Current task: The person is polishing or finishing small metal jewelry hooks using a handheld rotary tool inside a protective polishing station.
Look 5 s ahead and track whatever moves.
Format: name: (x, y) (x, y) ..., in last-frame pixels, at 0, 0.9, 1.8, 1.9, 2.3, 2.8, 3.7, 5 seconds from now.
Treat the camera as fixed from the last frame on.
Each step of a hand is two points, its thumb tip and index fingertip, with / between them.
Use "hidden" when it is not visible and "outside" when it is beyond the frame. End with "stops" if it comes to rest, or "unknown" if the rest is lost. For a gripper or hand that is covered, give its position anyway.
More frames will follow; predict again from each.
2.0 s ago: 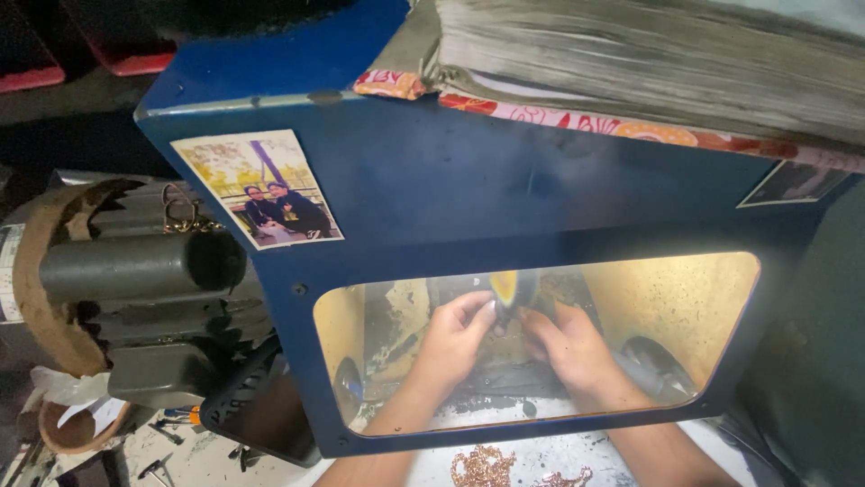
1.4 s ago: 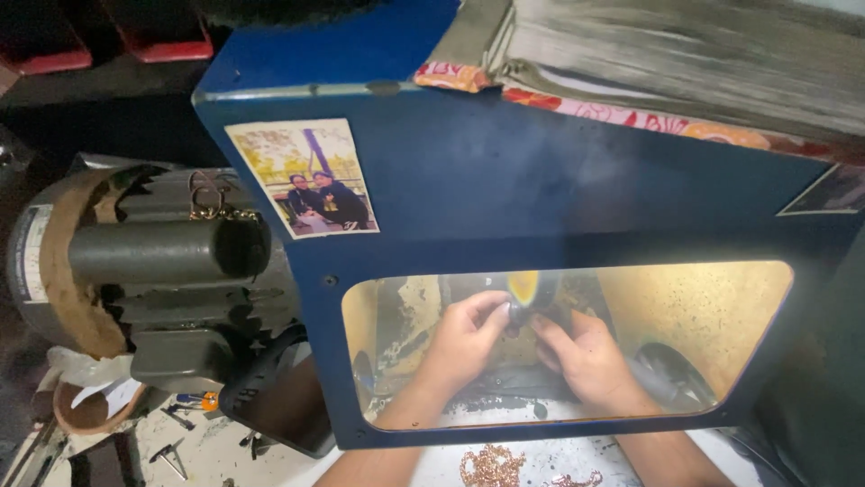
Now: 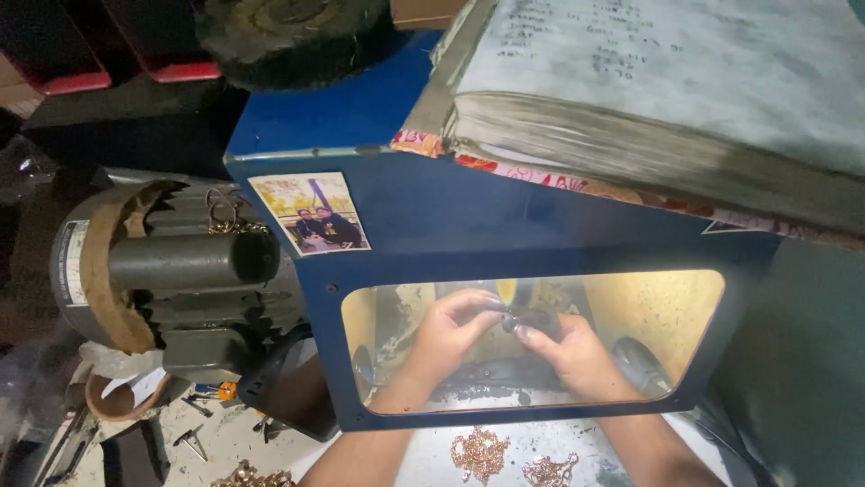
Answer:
thin metal jewelry chain: (508, 317) (508, 321) (496, 306) (495, 302) (502, 325) (503, 318) (504, 330) (498, 326)
dark cylindrical chain holder: (532, 323) (521, 327) (511, 315) (511, 313) (516, 336) (515, 326) (515, 333) (515, 338)
left hand: (500, 313)/(505, 309) (493, 318)/(504, 317) (487, 304)/(501, 301) (485, 302)/(501, 302) (489, 314)/(495, 315) (492, 307)/(495, 307) (489, 309)/(500, 316) (486, 315)/(492, 327)
right hand: (518, 329)/(506, 322) (517, 337)/(530, 363) (510, 312)/(512, 334) (507, 309)/(505, 333) (520, 334)/(501, 345) (506, 334)/(495, 320) (508, 345)/(489, 341) (509, 347)/(491, 342)

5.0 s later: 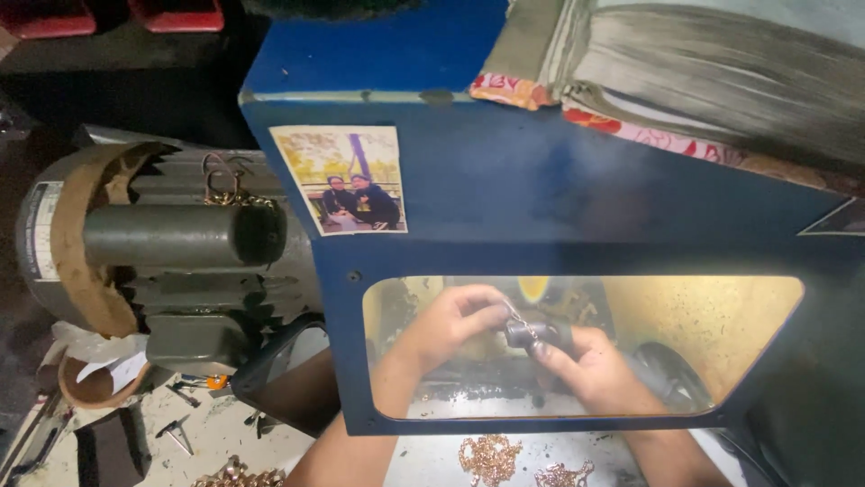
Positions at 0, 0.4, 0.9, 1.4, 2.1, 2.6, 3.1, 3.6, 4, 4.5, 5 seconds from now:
thin metal jewelry chain: (522, 322) (517, 321) (523, 322) (521, 302) (526, 330) (540, 321) (521, 299) (523, 314) (524, 319) (522, 300) (539, 317)
dark cylindrical chain holder: (538, 335) (532, 334) (536, 333) (540, 313) (543, 334) (554, 321) (540, 307) (544, 322) (539, 321) (538, 307) (546, 317)
left hand: (511, 310)/(516, 324) (512, 312)/(512, 307) (517, 303)/(520, 304) (513, 300)/(522, 296) (518, 316)/(524, 329) (523, 309)/(531, 310) (514, 298)/(524, 294) (511, 303)/(510, 308) (515, 300)/(515, 305) (507, 294)/(521, 289) (514, 306)/(529, 301)
right hand: (532, 346)/(510, 338) (529, 340)/(508, 350) (530, 341)/(515, 353) (531, 307)/(542, 344) (534, 349)/(516, 343) (543, 332)/(535, 339) (533, 299)/(532, 322) (538, 328)/(526, 311) (532, 333)/(515, 318) (534, 301)/(533, 324) (542, 326)/(529, 334)

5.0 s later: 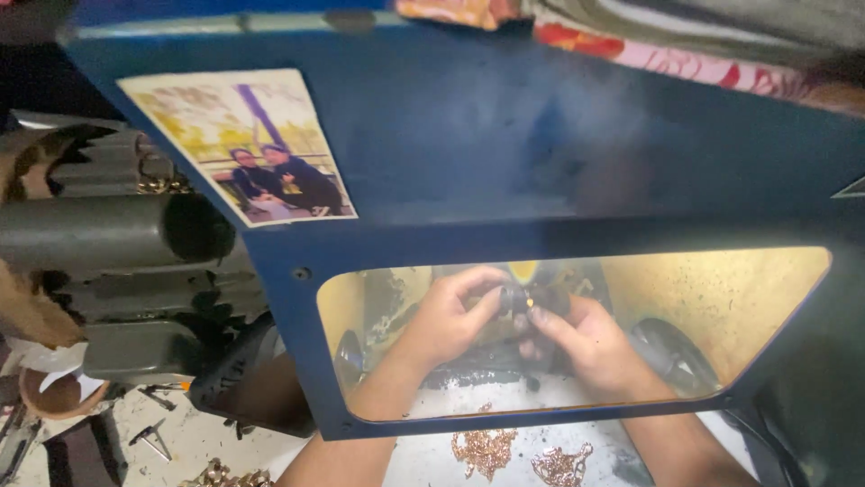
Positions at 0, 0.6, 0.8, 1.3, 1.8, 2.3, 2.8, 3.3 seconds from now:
thin metal jewelry chain: (528, 302) (526, 311) (514, 315) (523, 310) (516, 293) (530, 317) (519, 311) (517, 309)
dark cylindrical chain holder: (537, 302) (536, 316) (534, 327) (538, 313) (537, 298) (541, 321) (536, 317) (538, 310)
left hand: (502, 292)/(518, 286) (503, 299)/(520, 305) (498, 292)/(499, 309) (503, 299)/(515, 302) (503, 290)/(516, 277) (506, 306)/(514, 325) (509, 306)/(508, 300) (511, 302)/(508, 305)
right hand: (532, 311)/(519, 320) (533, 324)/(524, 343) (523, 344)/(505, 339) (531, 327)/(512, 323) (524, 289)/(530, 325) (540, 333)/(529, 346) (535, 304)/(507, 304) (525, 327)/(506, 313)

